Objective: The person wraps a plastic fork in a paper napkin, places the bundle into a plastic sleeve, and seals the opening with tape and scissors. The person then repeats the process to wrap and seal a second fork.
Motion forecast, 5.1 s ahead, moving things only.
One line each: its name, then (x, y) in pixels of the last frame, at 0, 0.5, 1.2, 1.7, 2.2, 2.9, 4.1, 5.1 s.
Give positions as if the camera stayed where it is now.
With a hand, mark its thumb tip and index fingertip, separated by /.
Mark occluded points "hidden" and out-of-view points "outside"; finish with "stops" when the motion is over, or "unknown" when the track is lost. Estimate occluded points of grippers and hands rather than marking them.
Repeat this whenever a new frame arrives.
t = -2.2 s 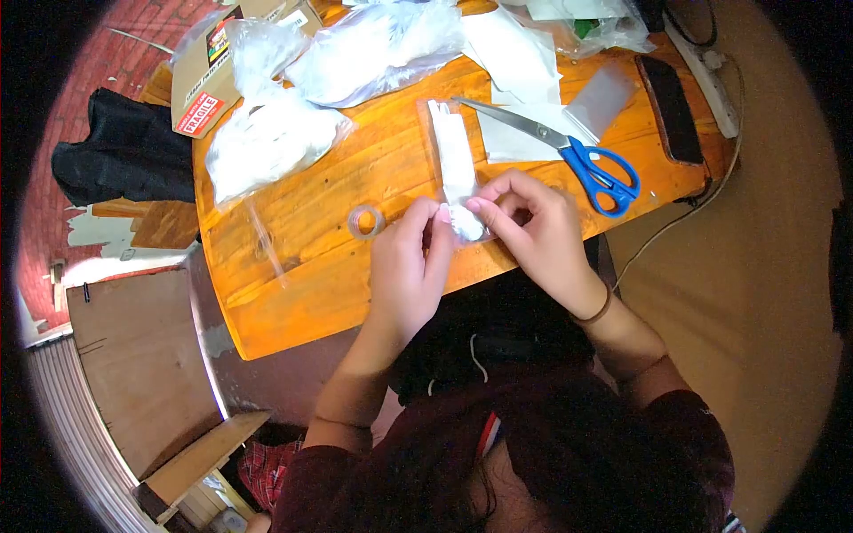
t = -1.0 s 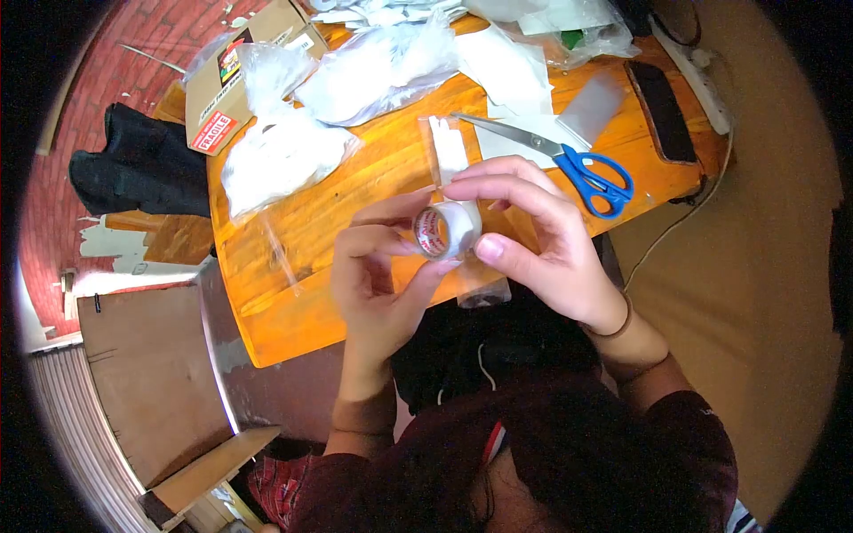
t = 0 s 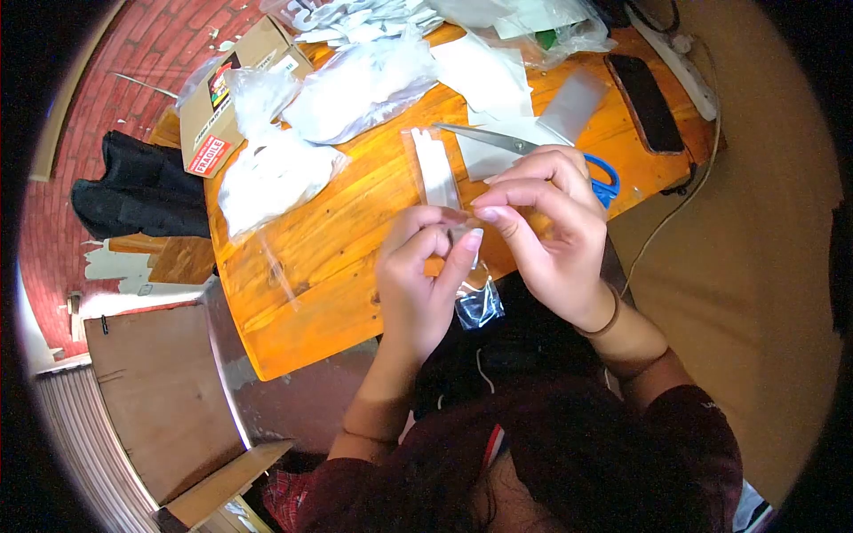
clear sleeve packed with napkin-wrapped cutlery: (439, 187) (439, 187) (439, 187) (439, 187) (439, 187) (439, 187) (439, 187) (438, 221)
small roll of clear tape: (461, 240) (470, 241) (415, 252) (415, 272) (430, 278) (389, 255) (375, 240) (375, 240)
blue-handled scissors: (533, 149) (533, 149) (548, 183) (554, 232) (549, 236) (568, 186) (536, 170) (536, 170)
left hand: (479, 246)/(446, 258) (496, 261)/(474, 209) (436, 244)/(407, 191) (431, 277)/(419, 211) (448, 290)/(445, 216) (416, 255)/(380, 193) (448, 314)/(456, 277) (433, 251)/(422, 242)
right hand: (494, 207)/(492, 197) (501, 185)/(513, 126) (605, 228)/(594, 206) (636, 290)/(592, 241) (632, 290)/(586, 248) (629, 246)/(608, 210) (515, 284)/(472, 205) (472, 250)/(486, 185)

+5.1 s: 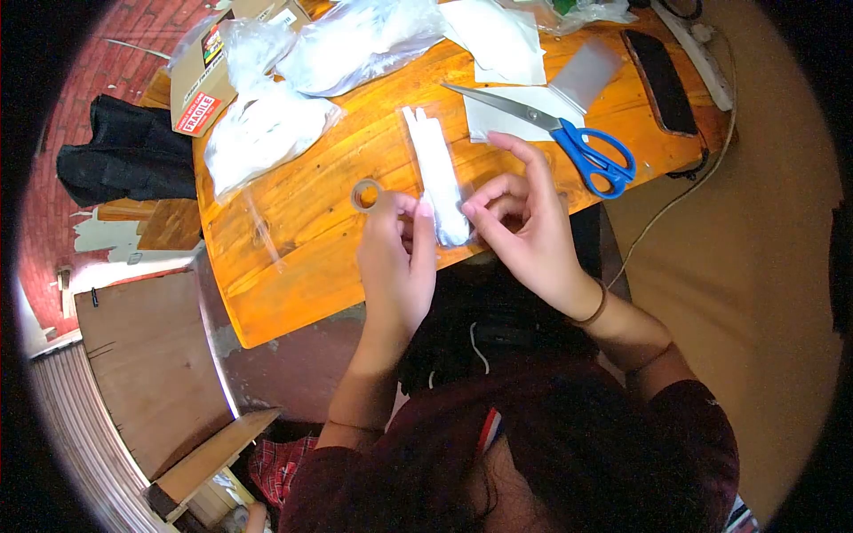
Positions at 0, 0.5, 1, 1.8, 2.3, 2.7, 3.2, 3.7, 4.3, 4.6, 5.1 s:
clear sleeve packed with napkin-wrapped cutlery: (437, 176) (443, 172) (425, 171) (434, 165) (439, 163) (455, 164) (462, 163) (459, 156) (469, 173) (474, 171) (354, 23)
left hand: (429, 211)/(418, 201) (462, 218)/(440, 184) (468, 224)/(460, 187) (479, 230)/(474, 201) (473, 231)/(470, 212) (485, 237)/(478, 217) (492, 247)/(482, 233) (495, 245)/(490, 221) (490, 262)/(486, 238) (490, 265)/(486, 241) (354, 96)/(352, 95)
right hand: (474, 210)/(492, 141) (472, 200)/(495, 132) (477, 209)/(529, 123) (486, 206)/(546, 124) (537, 179)/(545, 151) (496, 215)/(498, 203) (490, 205)/(489, 194) (499, 216)/(496, 191) (475, 208)/(518, 64) (496, 172)/(541, 57) (609, 108)/(612, 91)

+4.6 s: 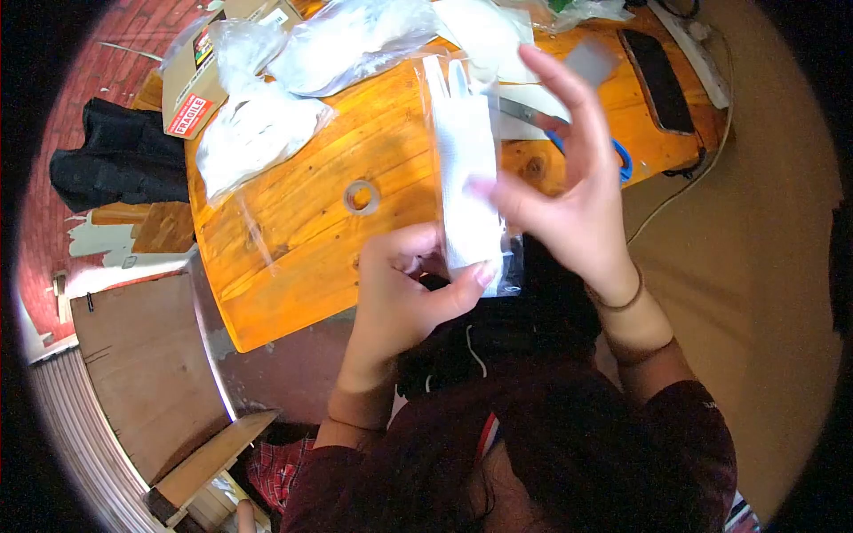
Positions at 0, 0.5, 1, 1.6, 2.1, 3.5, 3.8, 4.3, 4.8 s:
clear sleeve packed with napkin-wrapped cutlery: (469, 173) (344, 24) outside hidden hidden hidden hidden hidden hidden
white paper napkin: hidden hidden hidden hidden hidden (506, 153) (386, 162) (302, 248) (286, 213)
left hand: (486, 268)/(481, 243) (344, 97)/(343, 95) outside outside (333, 212)/(324, 184) (454, 147)/(490, 131) (371, 189)/(326, 136) (304, 255)/(288, 230) (290, 210)/(281, 189)
right hand: (492, 173)/(538, 55) (607, 107)/(609, 90) (604, 108)/(599, 103) (602, 106)/(597, 104) (559, 38)/(562, 37) (538, 100)/(558, 112) (458, 28)/(484, 30) (234, 134)/(229, 124) (300, 90)/(336, 77)

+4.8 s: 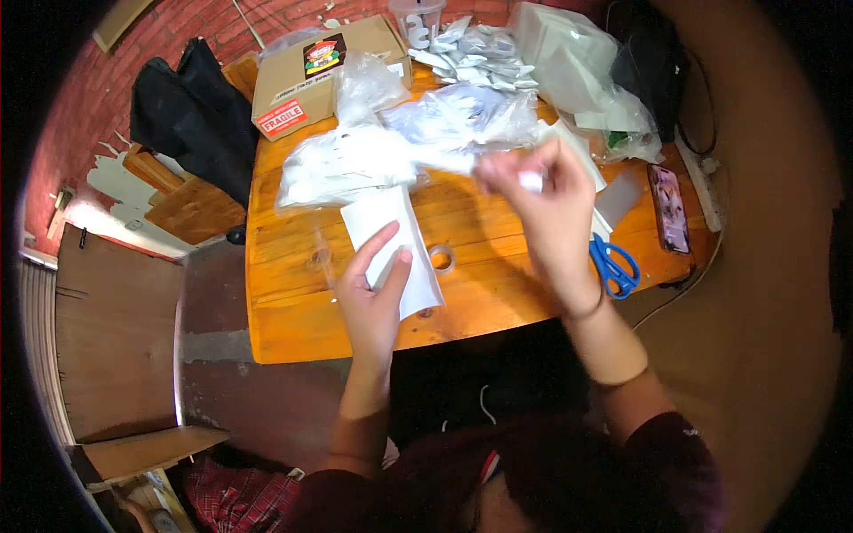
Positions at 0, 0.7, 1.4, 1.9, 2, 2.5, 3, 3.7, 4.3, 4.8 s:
white paper napkin: (393, 249) (416, 242) (354, 265) (356, 263) (358, 266) (366, 259) (515, 237) (541, 250) (496, 228) (499, 237)
white plastic spoon: (460, 163) (430, 239) (366, 273) (365, 266) (365, 267) (384, 269) (520, 206) (542, 221) hidden hidden
white plastic fork: hidden hidden hidden hidden hidden (507, 67) (541, 254) (557, 260) (507, 226) (513, 231)
left hand: (401, 248)/(392, 228) (444, 245)/(400, 207) (370, 275)/(326, 242) (370, 274)/(356, 260) (372, 274)/(358, 260) (383, 267)/(371, 247) (529, 266)/(473, 195) (556, 280)/(518, 201) (526, 245)/(421, 195) (473, 222)/(469, 196)
right hand: (485, 167)/(511, 171) (499, 153)/(510, 147) (463, 107)/(443, 92) (470, 123)/(462, 112) (468, 122)/(465, 113) (528, 40)/(527, 30) (553, 230)/(552, 207) (563, 231)/(568, 210) (538, 278)/(554, 246) (562, 269)/(566, 256)

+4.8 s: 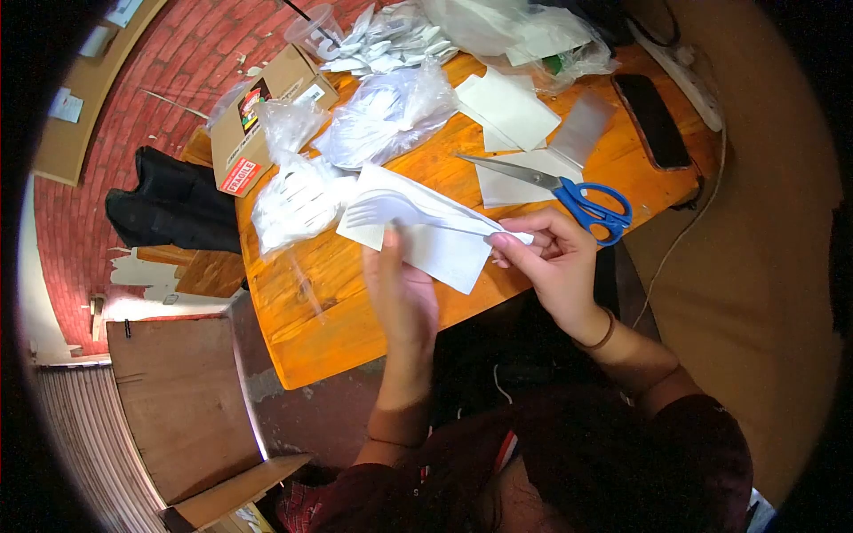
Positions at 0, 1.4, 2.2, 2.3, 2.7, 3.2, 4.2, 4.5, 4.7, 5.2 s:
white paper napkin: (416, 232) (420, 232) (440, 250) (441, 251) (462, 264) (667, 162) (693, 163) (637, 173) (540, 157) (548, 146)
white plastic fork: (429, 220) (467, 238) hidden hidden hidden (625, 236) (653, 234) (611, 281) (532, 270) (519, 269)
empty clear plastic sleeve: hidden hidden hidden hidden hidden (606, 127) (479, 54) (528, 177) (498, 194) (491, 235)
left hand: (377, 229)/(383, 199) (390, 227)/(369, 205) (431, 242)/(406, 231) (430, 243)/(407, 231) (462, 256)/(445, 248) (561, 112)/(564, 97) (470, 59)/(454, 26) (510, 184)/(458, 82) (502, 214)/(464, 112) (484, 204)/(478, 192)
right hand: (501, 242)/(504, 225) (502, 252)/(501, 239) (479, 253)/(477, 243) (482, 253)/(480, 243) (487, 281)/(488, 261) (664, 175)/(653, 168) (699, 176)/(683, 160) (636, 196)/(602, 186) (551, 181)/(533, 174) (550, 177)/(533, 172)

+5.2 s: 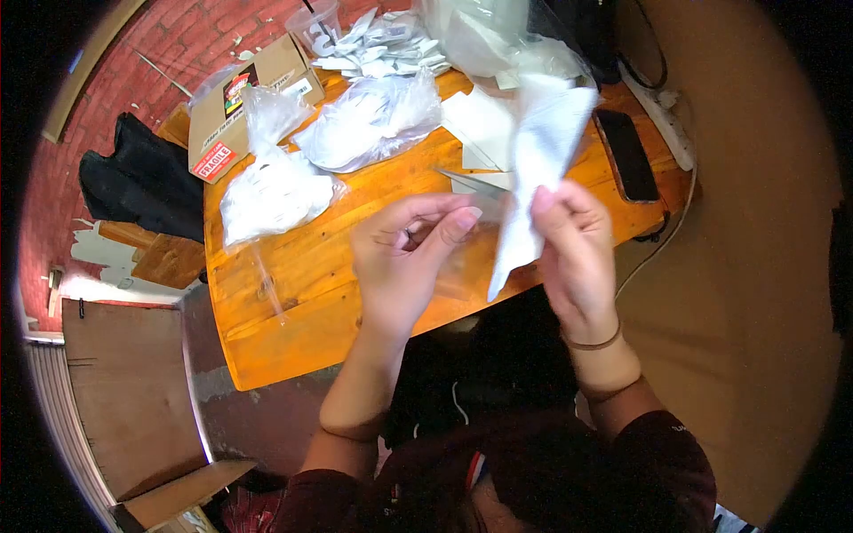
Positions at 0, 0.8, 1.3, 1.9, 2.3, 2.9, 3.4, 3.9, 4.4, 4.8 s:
white paper napkin: (538, 167) (620, 115) (615, 109) (578, 117) (562, 120) (547, 119) (511, 121) (488, 133) stops
white plastic fork: (498, 280) (526, 210) (523, 197) (501, 226) (493, 232) (498, 238) (493, 246) (497, 234) (497, 239) (492, 243)
empty clear plastic sleeve: (469, 247) (502, 263) (494, 260) (478, 278) (470, 284) (465, 291) (464, 293) (471, 296) (489, 283) (489, 285)
left hand: (467, 216)/(461, 203) (500, 261)/(467, 237) (491, 259)/(462, 232) (491, 253)/(466, 214) (480, 253)/(459, 211) (485, 258)/(463, 218) (485, 251)/(455, 204) (490, 249)/(475, 212) (505, 249)/(496, 218) (509, 262)/(497, 206)
right hand: (537, 196)/(520, 189) (654, 113)/(618, 86) (631, 116)/(609, 96) (573, 141)/(567, 123) (550, 151)/(556, 127) (532, 163)/(536, 132) (514, 163)/(512, 141) (499, 165)/(500, 146) stops

